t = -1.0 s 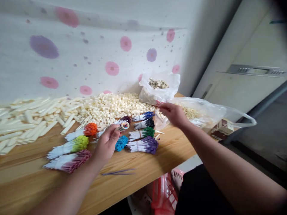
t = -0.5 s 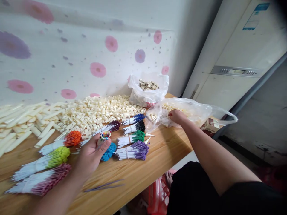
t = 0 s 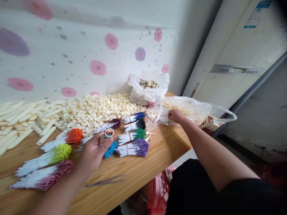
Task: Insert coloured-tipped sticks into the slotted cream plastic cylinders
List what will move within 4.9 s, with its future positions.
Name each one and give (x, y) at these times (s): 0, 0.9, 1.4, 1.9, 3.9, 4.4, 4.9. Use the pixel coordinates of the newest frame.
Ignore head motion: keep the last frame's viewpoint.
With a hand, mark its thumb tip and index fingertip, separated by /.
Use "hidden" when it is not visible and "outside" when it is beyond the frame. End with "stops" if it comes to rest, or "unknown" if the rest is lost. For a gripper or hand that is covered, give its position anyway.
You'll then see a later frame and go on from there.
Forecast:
cream cylinder filled with coloured-tipped sticks: (108, 134) (114, 137) (114, 137) (116, 138) hidden (119, 200) outside
small cream plastic piece: hidden hidden hidden hidden hidden (136, 202) outside
left hand: (112, 137)/(111, 139) (115, 142)/(111, 147) (116, 142)/(112, 147) (117, 142)/(113, 145) unknown
right hand: (168, 116)/(169, 115) (159, 128)/(159, 129) (170, 115)/(167, 115) (171, 118)/(172, 117) (121, 147)/(130, 152) (135, 202)/(143, 198) (174, 119)/(172, 118)

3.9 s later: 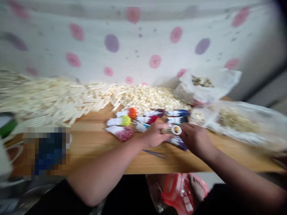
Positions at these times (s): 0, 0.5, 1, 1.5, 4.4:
cream cylinder filled with coloured-tipped sticks: hidden (178, 166) (164, 184) (162, 178) (122, 177)
small cream plastic piece: hidden (192, 175) (178, 186) (176, 180) (136, 173)
right hand: (178, 129)/(183, 137) (197, 173)/(197, 176) (237, 126)/(231, 124) (233, 138)/(233, 137) outside/(239, 207)

